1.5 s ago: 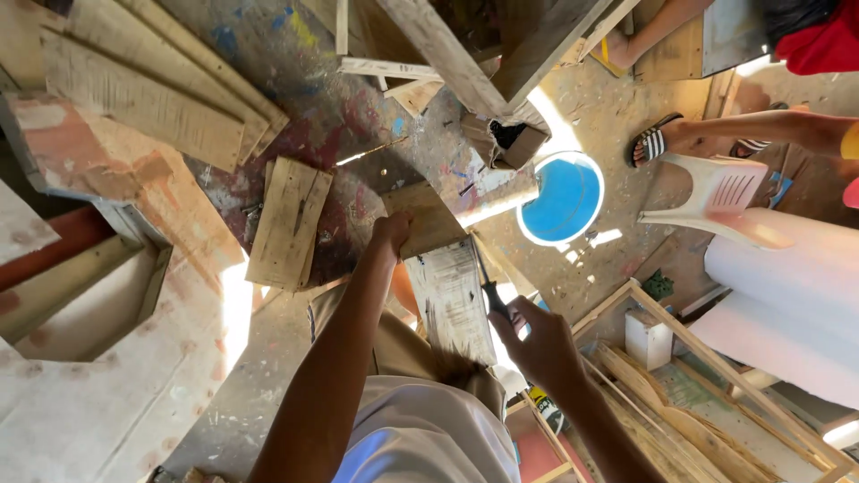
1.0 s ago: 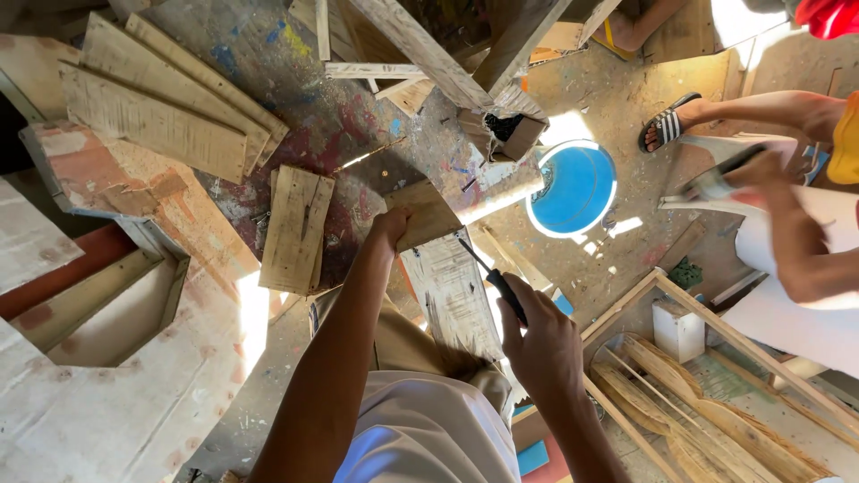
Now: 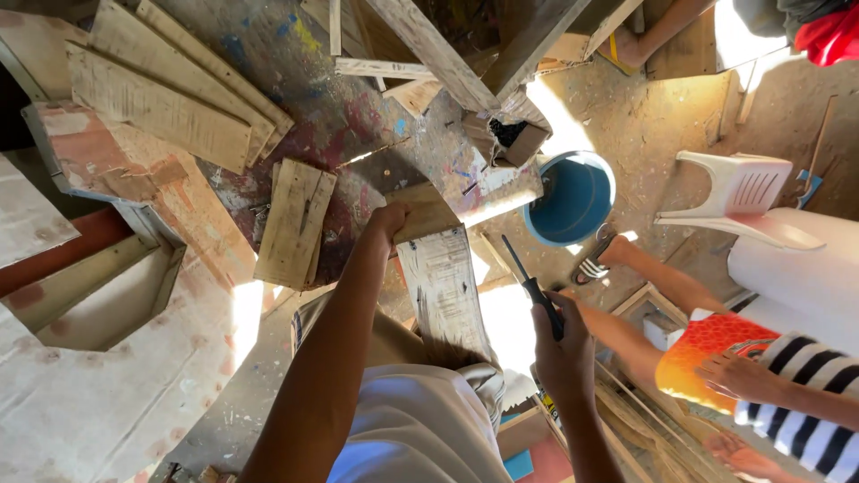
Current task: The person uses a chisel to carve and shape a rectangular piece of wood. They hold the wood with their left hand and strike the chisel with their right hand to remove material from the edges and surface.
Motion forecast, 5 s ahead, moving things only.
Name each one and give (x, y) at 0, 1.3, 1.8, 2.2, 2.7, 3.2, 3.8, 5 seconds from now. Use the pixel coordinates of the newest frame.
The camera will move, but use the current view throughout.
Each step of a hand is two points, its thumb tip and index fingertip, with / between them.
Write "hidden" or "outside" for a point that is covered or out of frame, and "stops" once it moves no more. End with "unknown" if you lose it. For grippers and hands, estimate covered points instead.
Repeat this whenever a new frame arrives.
black-handled screwdriver: (533, 288) (488, 276) (487, 276) (492, 274) (484, 259) (476, 270) (492, 264) (487, 254)
left hand: (411, 209)/(411, 219) (413, 211)/(410, 220) (414, 211)/(413, 220) (430, 212)/(411, 219) (431, 211)/(412, 219) (423, 214)/(405, 222) (427, 210)/(410, 219) (413, 212)/(403, 218)
right hand: (541, 310)/(540, 301) (495, 297)/(495, 277) (496, 296)/(496, 274) (500, 287)/(502, 289) (503, 293)/(506, 269) (477, 292)/(486, 295) (489, 260)/(496, 276) (496, 281)/(509, 272)

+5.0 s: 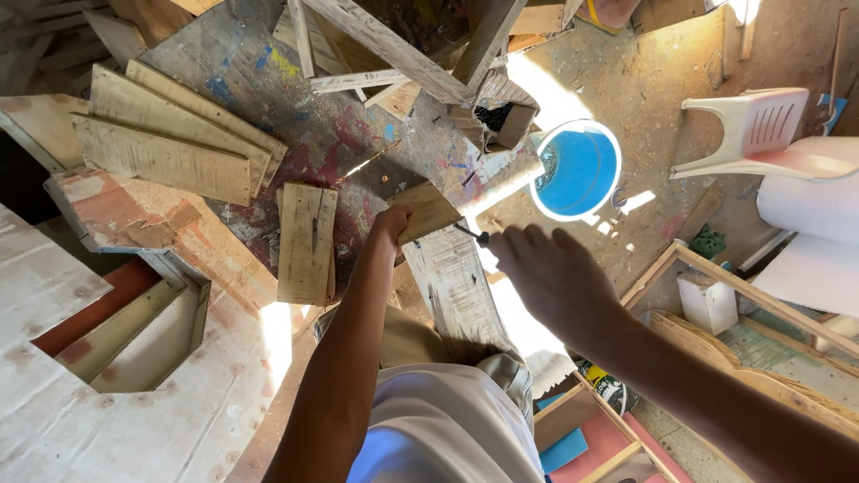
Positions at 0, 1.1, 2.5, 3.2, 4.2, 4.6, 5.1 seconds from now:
left hand: (413, 210)/(406, 217) (417, 209)/(406, 217) (421, 206)/(408, 217) (415, 207)/(411, 224) (425, 206)/(408, 218) (431, 204)/(411, 217) (423, 204)/(407, 219)
right hand: (495, 263)/(506, 253) (509, 248)/(523, 266) (494, 269)/(500, 253) (512, 266)/(505, 249) (490, 255)/(497, 265) (495, 273)/(496, 255) (485, 243)/(497, 258)

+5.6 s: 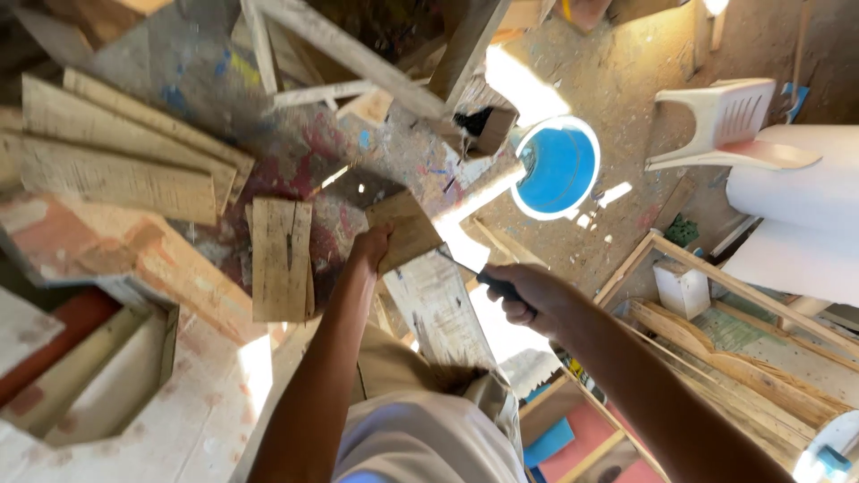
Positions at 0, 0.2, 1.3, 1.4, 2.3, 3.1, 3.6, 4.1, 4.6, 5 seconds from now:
L-shaped joined wooden boards: (424, 274) (421, 277) (421, 276) (417, 264) (298, 391) (490, 305) (553, 377) (419, 307) (419, 295) (415, 304)
black-handled screwdriver: (483, 278) (473, 278) (477, 275) (481, 270) (596, 345) (678, 345) (640, 353) (510, 292) (498, 314) (476, 314)
left hand: (399, 226)/(384, 240) (402, 228)/(384, 241) (401, 225)/(387, 235) (400, 222)/(390, 229) (287, 456)/(305, 375) (501, 462)/(456, 299) outside/(590, 432) (425, 293)/(409, 309) (427, 275)/(405, 262) (416, 278)/(394, 258)
right hand: (489, 267)/(488, 285) (491, 313)/(497, 266) (500, 277)/(505, 303) (519, 267)/(502, 301) (606, 355)/(585, 362) (610, 374)/(618, 302) (575, 375)/(573, 369) (506, 313)/(519, 323) (504, 333)/(500, 319) (482, 337)/(484, 320)

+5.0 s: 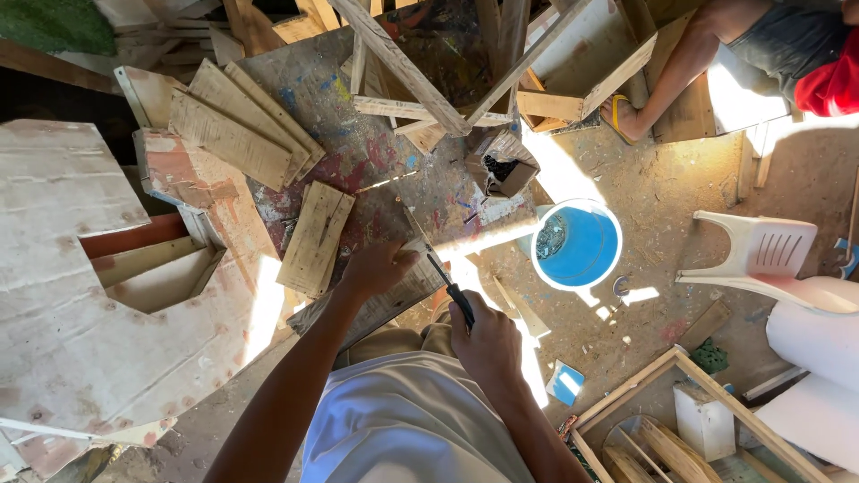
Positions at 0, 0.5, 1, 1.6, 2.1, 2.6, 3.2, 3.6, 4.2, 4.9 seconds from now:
L-shaped joined wooden boards: (409, 279) (410, 283) (413, 289) (423, 291) (428, 287) (445, 289) (454, 295) (433, 286) (433, 268) (435, 241)
black-handled screwdriver: (454, 291) (455, 287) (465, 294) (483, 286) (482, 292) (498, 301) (509, 306) (498, 309) (477, 320) (445, 284)
left hand: (416, 253)/(405, 240) (418, 257)/(407, 243) (426, 259)/(412, 244) (438, 266)/(423, 249) (439, 258)/(424, 245) (453, 275)/(440, 258) (461, 283)/(446, 272) (460, 224)/(437, 236) (442, 219)/(444, 236) (413, 201)/(420, 221)
right hand: (452, 309)/(459, 301) (456, 303)/(464, 300) (464, 311)/(474, 307) (496, 307)/(497, 294) (490, 310)/(500, 319) (519, 332)/(513, 306) (511, 319)/(514, 320) (503, 334)/(506, 326) (479, 340)/(487, 332) (450, 301)/(459, 295)

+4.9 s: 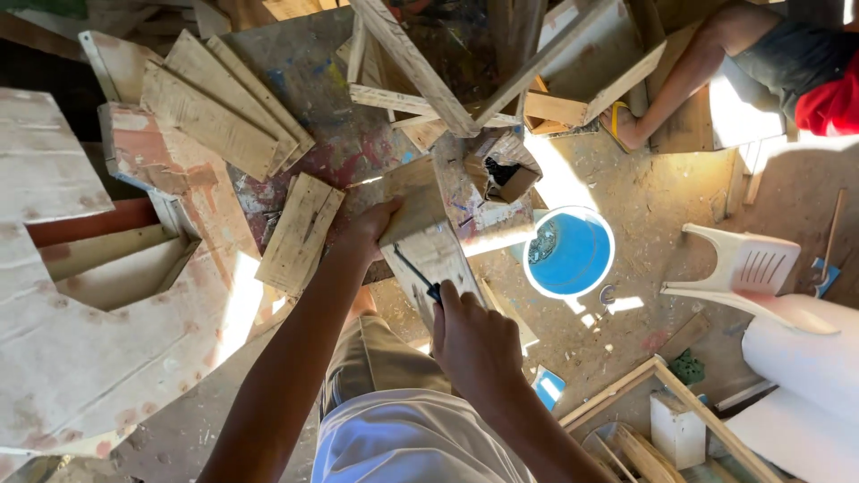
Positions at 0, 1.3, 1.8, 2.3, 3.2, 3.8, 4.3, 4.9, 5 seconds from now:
L-shaped joined wooden boards: (424, 239) (454, 267) (452, 254) (446, 253) (424, 220) outside outside hidden hidden
black-handled screwdriver: (434, 290) (444, 301) (446, 310) (449, 307) (452, 293) (488, 267) (538, 289) (544, 377) (549, 427)
left hand: (404, 194)/(409, 216) (424, 235)/(415, 253) (424, 223)/(420, 239) (420, 224)/(419, 241) (366, 188)/(376, 216) outside outside unknown
right hand: (439, 308)/(449, 302) (459, 334)/(464, 303) (436, 334)/(455, 323) (439, 316)/(458, 318) (458, 315)/(459, 298) (505, 296)/(467, 281) (538, 324)/(535, 309) (570, 364)/(570, 393) (582, 420)/(515, 436)

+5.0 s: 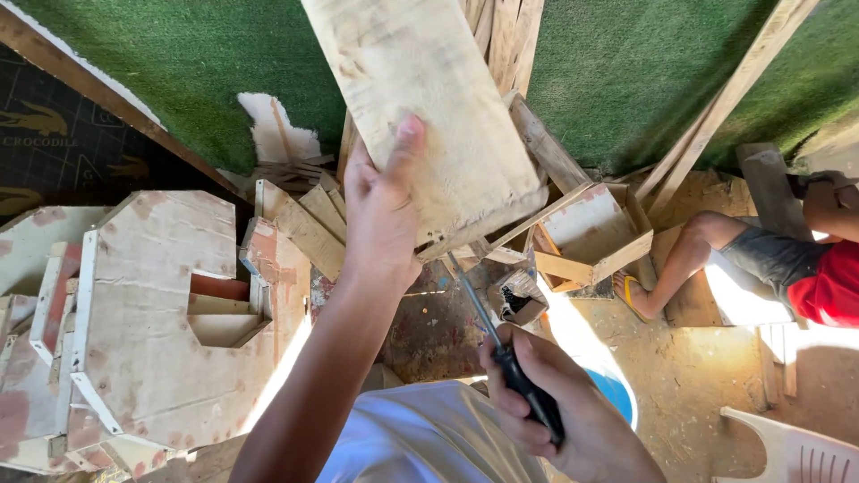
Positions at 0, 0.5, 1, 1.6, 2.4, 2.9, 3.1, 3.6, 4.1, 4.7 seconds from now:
L-shaped joined wooden boards: (429, 114) (473, 108) (454, 98) (457, 99) (389, 55) (395, 40) outside outside (355, 27) (385, 66)
black-handled screwdriver: (503, 353) (526, 366) (526, 347) (532, 353) (580, 304) (539, 329) (565, 309) (604, 259) (606, 262) (570, 273)
left hand: (410, 124)/(401, 105) (431, 74)/(422, 41) (399, 73)/(398, 56) (413, 79)/(409, 75) (359, 61)/(342, 33) (353, 33)/outside outside outside (305, 14)/outside (332, 36)/(343, 13)
right hand: (518, 342)/(486, 365) (550, 353)/(514, 375) (550, 335)/(506, 362) (555, 345)/(512, 366) (596, 319)/(602, 305) (562, 330)/(585, 359) (630, 282)/(593, 306) (641, 278)/(641, 221) (638, 297)/(662, 270) (599, 320)/(634, 280)

